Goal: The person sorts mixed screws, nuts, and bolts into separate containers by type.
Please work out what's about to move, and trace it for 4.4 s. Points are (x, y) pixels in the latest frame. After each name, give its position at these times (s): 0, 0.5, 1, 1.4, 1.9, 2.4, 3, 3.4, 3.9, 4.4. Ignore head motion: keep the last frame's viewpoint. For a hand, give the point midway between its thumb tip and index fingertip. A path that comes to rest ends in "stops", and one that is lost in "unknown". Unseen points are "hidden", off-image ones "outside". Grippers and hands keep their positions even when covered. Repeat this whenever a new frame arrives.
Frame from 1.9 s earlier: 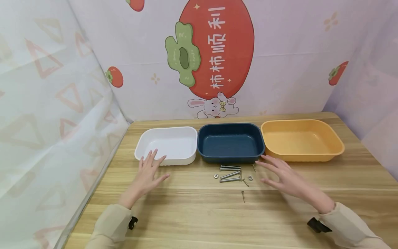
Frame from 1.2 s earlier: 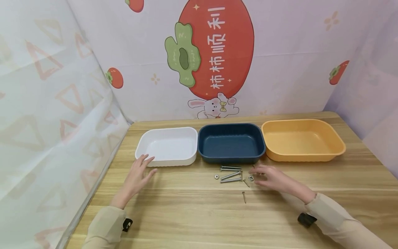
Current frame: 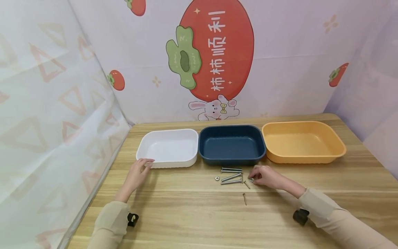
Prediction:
silver hex nut: (252, 180) (251, 179) (239, 176) (228, 175) (214, 171) (199, 167) (191, 158) (187, 155) (182, 142) (182, 142)
right hand: (252, 181) (251, 181) (240, 178) (229, 176) (214, 173) (198, 168) (189, 159) (185, 156) (188, 156) (192, 164)

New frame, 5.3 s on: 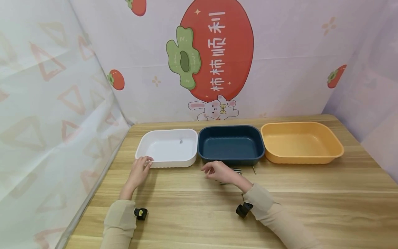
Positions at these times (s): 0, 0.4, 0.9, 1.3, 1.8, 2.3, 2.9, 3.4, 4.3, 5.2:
silver hex nut: (216, 179) (216, 179) (216, 179) (216, 178) (216, 179) (215, 178) (213, 176) (210, 175) (199, 166) (192, 159)
right hand: (204, 175) (210, 177) (213, 178) (215, 178) (216, 180) (215, 180) (213, 179) (209, 177) (198, 169) (190, 160)

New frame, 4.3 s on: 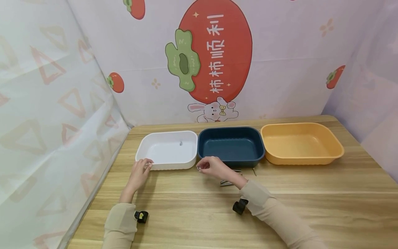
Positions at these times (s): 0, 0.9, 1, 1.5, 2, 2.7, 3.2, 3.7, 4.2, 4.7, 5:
silver hex nut: (199, 168) (191, 160) (190, 160) (188, 158) (186, 159) (189, 145) stops
left hand: (151, 165) (151, 165) (151, 165) (151, 165) (151, 165) (153, 164) (165, 160) (181, 159) (195, 159) (204, 161) (207, 160)
right hand: (198, 170) (190, 162) (189, 161) (187, 159) (186, 158) (199, 165) (216, 168) (227, 173) (235, 178) (238, 182) (238, 182)

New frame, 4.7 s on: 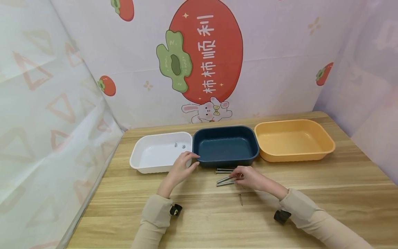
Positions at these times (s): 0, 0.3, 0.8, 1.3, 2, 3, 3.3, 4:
long silver bolt: (227, 184) (227, 184) (227, 184) (227, 184) (227, 185) (226, 174) (227, 165) (227, 153)
right hand: (233, 181) (234, 181) (234, 183) (234, 184) (233, 184) (235, 174) (236, 166) (237, 154)

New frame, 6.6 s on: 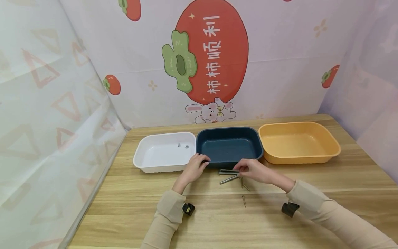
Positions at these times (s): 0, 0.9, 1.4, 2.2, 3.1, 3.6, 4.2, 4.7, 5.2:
long silver bolt: (230, 179) (230, 179) (230, 180) (230, 181) (231, 180) (231, 177) (233, 165) (235, 155) (236, 149)
right hand: (237, 173) (235, 177) (235, 178) (234, 182) (234, 181) (237, 177) (238, 166) (240, 157) (240, 149)

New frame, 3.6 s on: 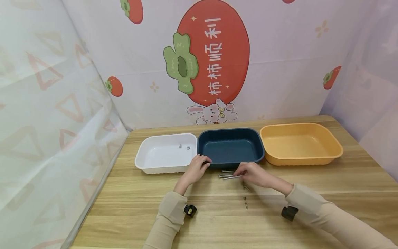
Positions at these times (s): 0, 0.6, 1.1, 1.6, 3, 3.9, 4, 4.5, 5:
long silver bolt: (233, 178) (234, 166) (236, 156) (237, 150) (238, 155) stops
right hand: (238, 178) (239, 167) (241, 158) (242, 150) (239, 147) (241, 157) (240, 158) (238, 165) (233, 173)

